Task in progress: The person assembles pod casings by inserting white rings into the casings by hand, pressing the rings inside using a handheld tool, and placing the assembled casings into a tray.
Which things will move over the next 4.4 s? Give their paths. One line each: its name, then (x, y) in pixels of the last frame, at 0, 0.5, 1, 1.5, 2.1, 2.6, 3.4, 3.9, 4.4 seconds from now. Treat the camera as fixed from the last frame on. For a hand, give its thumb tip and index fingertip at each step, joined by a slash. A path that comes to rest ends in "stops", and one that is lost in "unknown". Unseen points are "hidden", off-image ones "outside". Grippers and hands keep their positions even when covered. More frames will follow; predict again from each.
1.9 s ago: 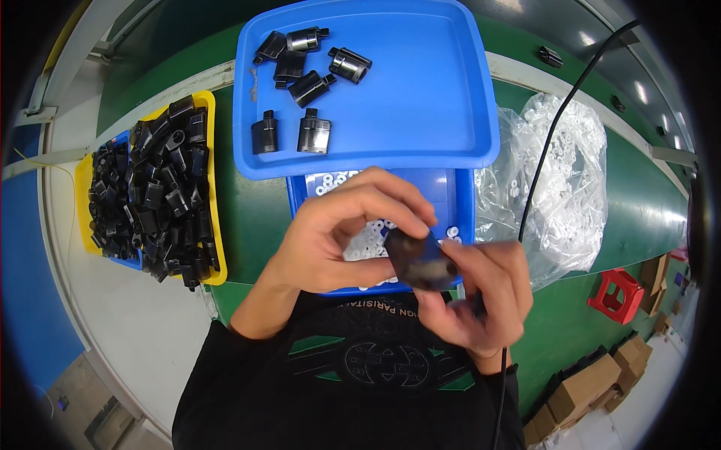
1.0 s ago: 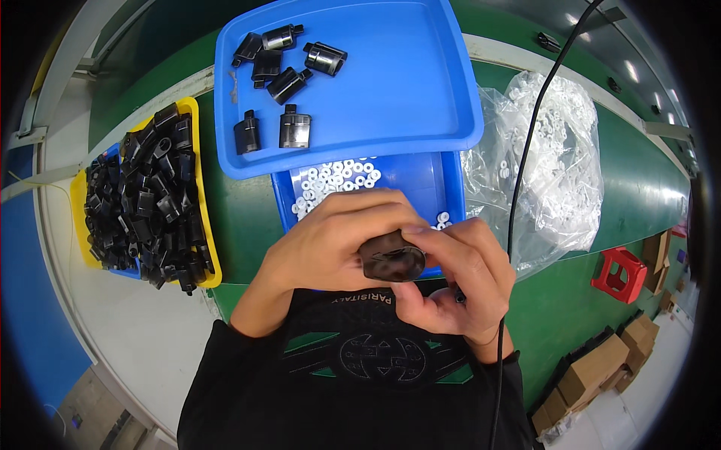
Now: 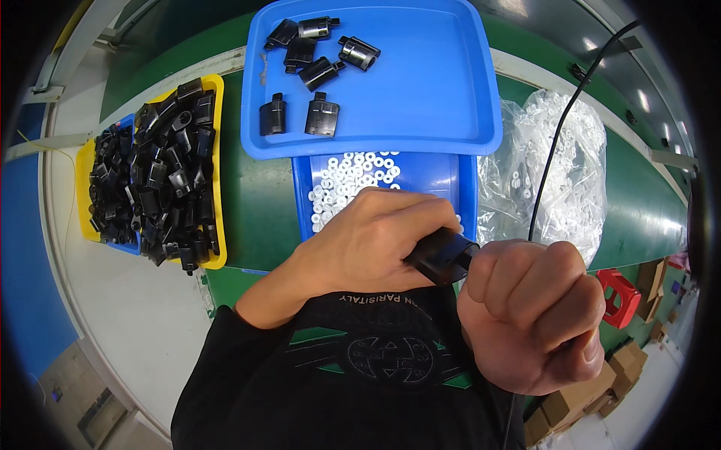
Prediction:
black pod casing: (442, 255) (424, 226) (426, 241) (423, 238) (405, 245) (420, 257) (420, 243) (346, 237) (326, 266)
black rod tool: (465, 260) (484, 230) (514, 256) (488, 248) (487, 276) (499, 283) (469, 269) (509, 288) (504, 257)
left hand: (442, 258)/(447, 234) (445, 254)/(449, 216) (444, 261)/(456, 227) (445, 251)/(453, 220) (423, 277)/(434, 242) (426, 288)/(443, 247) (438, 265)/(435, 234) (365, 260)/(360, 236) (362, 269)/(345, 249)
right hand: (596, 350)/(529, 347) (622, 309)/(546, 314) (586, 358)/(569, 367) (575, 347)/(524, 331) (612, 242)/(600, 329) (676, 304)/(582, 381) (608, 390)/(492, 364) (589, 436)/(584, 396) (538, 308)/(551, 294)

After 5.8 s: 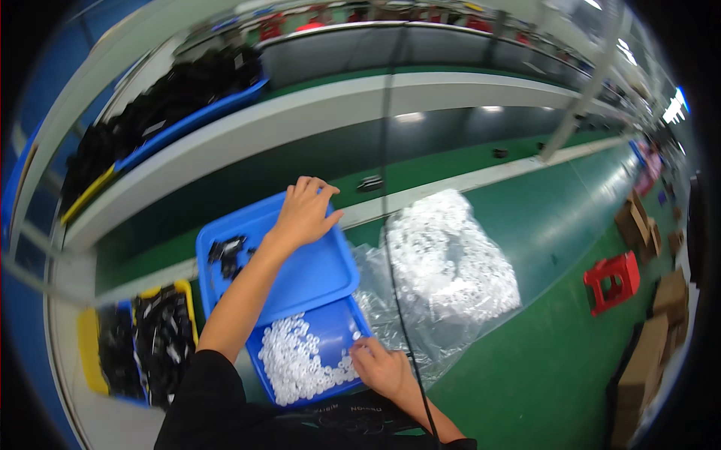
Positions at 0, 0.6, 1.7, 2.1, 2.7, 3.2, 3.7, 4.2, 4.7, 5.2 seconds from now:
black rod tool: hidden hidden hidden hidden hidden hidden hidden hidden (344, 355) (287, 356)
black pod casing: hidden (250, 278) (301, 350) (301, 351) (313, 349) (309, 374) (321, 373) (317, 368) (322, 370) (326, 372)
small white ring: hidden hidden (308, 359) (293, 352) hidden hidden hidden hidden hidden hidden
left hand: (338, 214)/(333, 192) (257, 284)/(247, 263) (289, 358)/(277, 341) (289, 363)/(279, 344) (248, 341)/(239, 339) (316, 386)/(317, 342) (304, 383)/(307, 341) (306, 383)/(306, 341) (332, 371)/(319, 365) (329, 379)/(322, 361)
right hand: (357, 357)/(359, 355) (349, 363)/(343, 362) (313, 365)/(302, 346) (306, 363)/(300, 331) (319, 359)/(315, 330) (316, 380)/(308, 352) (320, 376)/(311, 347) (319, 375)/(312, 348) (388, 400)/(399, 380) (308, 361)/(337, 380)

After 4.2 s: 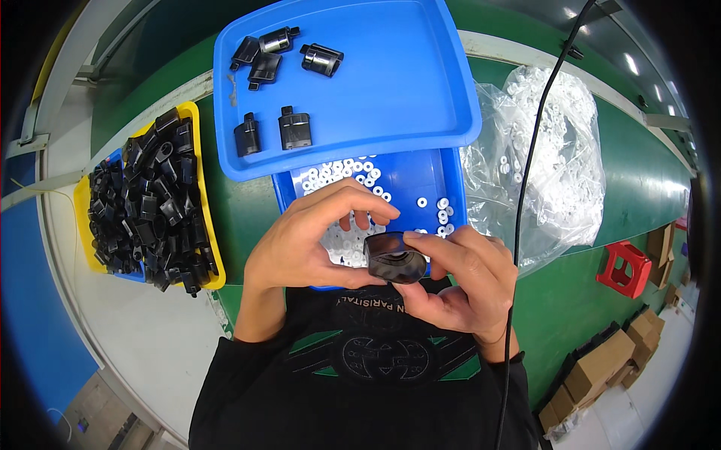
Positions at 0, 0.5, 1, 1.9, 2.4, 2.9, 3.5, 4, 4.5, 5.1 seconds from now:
black rod tool: hidden (484, 275) (410, 286) (445, 312) (416, 323) (486, 300) (542, 276) (498, 242) (491, 225) (483, 227)
black pod casing: (395, 258) (399, 260) (408, 267) (392, 270) (392, 280) (385, 285) (335, 288) (344, 242) (551, 43) (521, 20)
left hand: (372, 277)/(392, 213) (417, 267)/(405, 257) (414, 281)/(413, 252) (401, 276)/(395, 258) (395, 296)/(400, 266) (403, 293)/(401, 267) (360, 310)/(354, 277) (367, 299)/(343, 209) (435, 57)/(418, 33) (480, 24)/(475, 8)
right hand: (404, 276)/(413, 235) (564, 406)/(560, 354) (543, 382)/(508, 361) outside/(564, 417) (577, 421)/(496, 398) (552, 387)/(484, 368) (566, 335)/(557, 256) (495, 260)/(483, 246) (436, 232)/(431, 229) (418, 241)/(419, 234)

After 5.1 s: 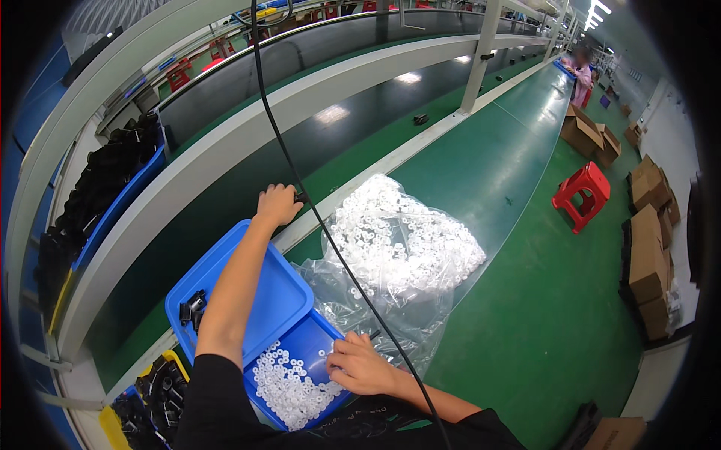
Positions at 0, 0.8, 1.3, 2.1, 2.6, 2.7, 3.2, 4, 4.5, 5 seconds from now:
black rod tool: (373, 335) (376, 316) (361, 310) (294, 360) (296, 364) (282, 368) (246, 384) (273, 389) (229, 389) (230, 393)
black pod casing: (297, 197) (289, 221) stops
black pod casing: hidden (222, 311) (212, 350) (256, 387) (257, 390) (254, 392) (267, 387) (268, 385) (258, 392) (263, 393)
left hand: (298, 207)/(290, 196) (235, 319)/(226, 301) (248, 366)/(227, 331) (288, 406)/(278, 374) (296, 401)/(280, 370) (299, 398)/(283, 375) (305, 395)/(287, 376) (305, 390)/(286, 374) (299, 393)/(277, 379) (303, 395)/(278, 379)
right hand: (333, 372)/(334, 368) (337, 352)/(330, 340) (330, 346)/(322, 341) (289, 401)/(273, 369) (292, 401)/(267, 374) (284, 411)/(261, 377) (246, 389)/(259, 383) (252, 383)/(291, 403) (233, 391)/(243, 390) (244, 407)/(248, 403)

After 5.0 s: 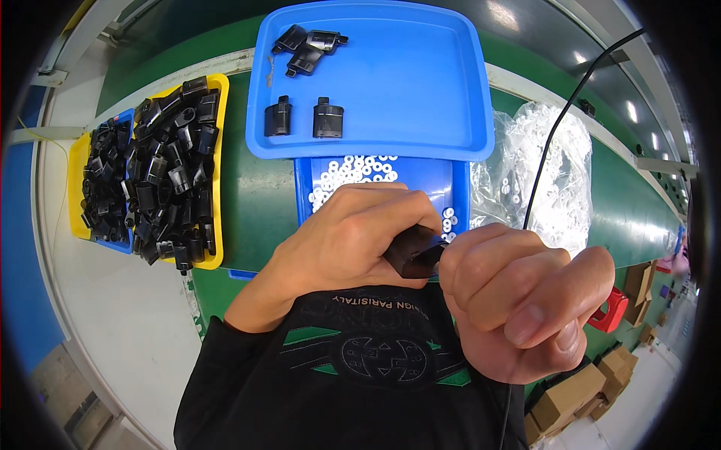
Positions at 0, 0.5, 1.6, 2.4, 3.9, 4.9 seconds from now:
black rod tool: (435, 254) (507, 297) (459, 220) (444, 220) hidden hidden
black pod casing: (415, 252) (404, 240) (399, 208) (392, 145) (387, 163) (352, 150)
left hand: (421, 271)/(424, 231) (422, 264)/(415, 222) (401, 253)/(387, 199) (353, 161)/(396, 148) (410, 159)/(434, 130) (357, 155)/(400, 130)
right hand: (573, 366)/(528, 334) (547, 302)/(441, 283) (397, 211)/(396, 191) (388, 212)/(381, 200) (384, 211)/(381, 193) (380, 212)/(377, 198)

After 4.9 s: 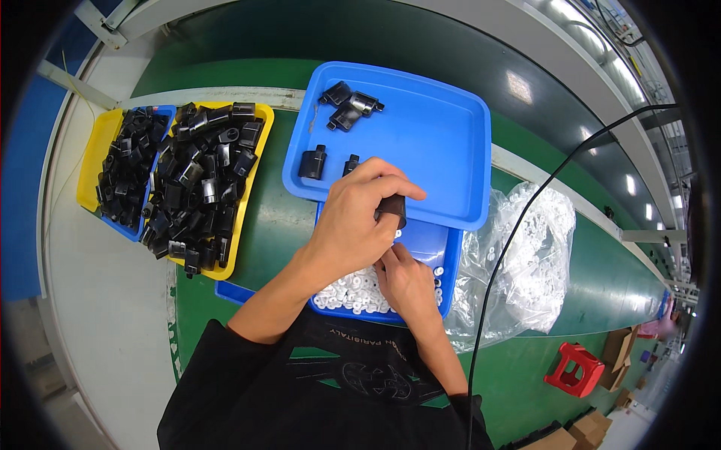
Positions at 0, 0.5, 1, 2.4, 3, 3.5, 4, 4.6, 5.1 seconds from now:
black rod tool: hidden hidden hidden hidden hidden hidden (483, 299) (487, 316) (468, 317)
black pod casing: (391, 209) (388, 206) (387, 205) (512, 126) (541, 146) stops
black pod casing: (336, 94) (336, 94) (336, 94) (336, 94) (385, 127) (441, 171) (439, 253) (425, 262) (427, 269)
black pod casing: (364, 103) (364, 103) (364, 103) (364, 103) (373, 111) (380, 116) stops
small white ring: hidden hidden hidden hidden hidden (415, 280) (457, 281) (451, 293) hidden
left hand: (379, 210)/(416, 196) (379, 205)/(412, 193) (382, 231)/(403, 185) (489, 130)/(491, 116) (369, 132)/(364, 91) (429, 192)/(441, 163) (428, 274)/(445, 228) (418, 288)/(421, 249) (420, 288)/(419, 255)
right hand: (380, 261)/(380, 248) (380, 258)/(381, 247) (388, 270)/(387, 255) (381, 297)/(386, 285) (376, 292)/(380, 284) (407, 288)/(420, 277) (436, 286)/(461, 272) (429, 300)/(459, 279) (409, 295)/(440, 264)

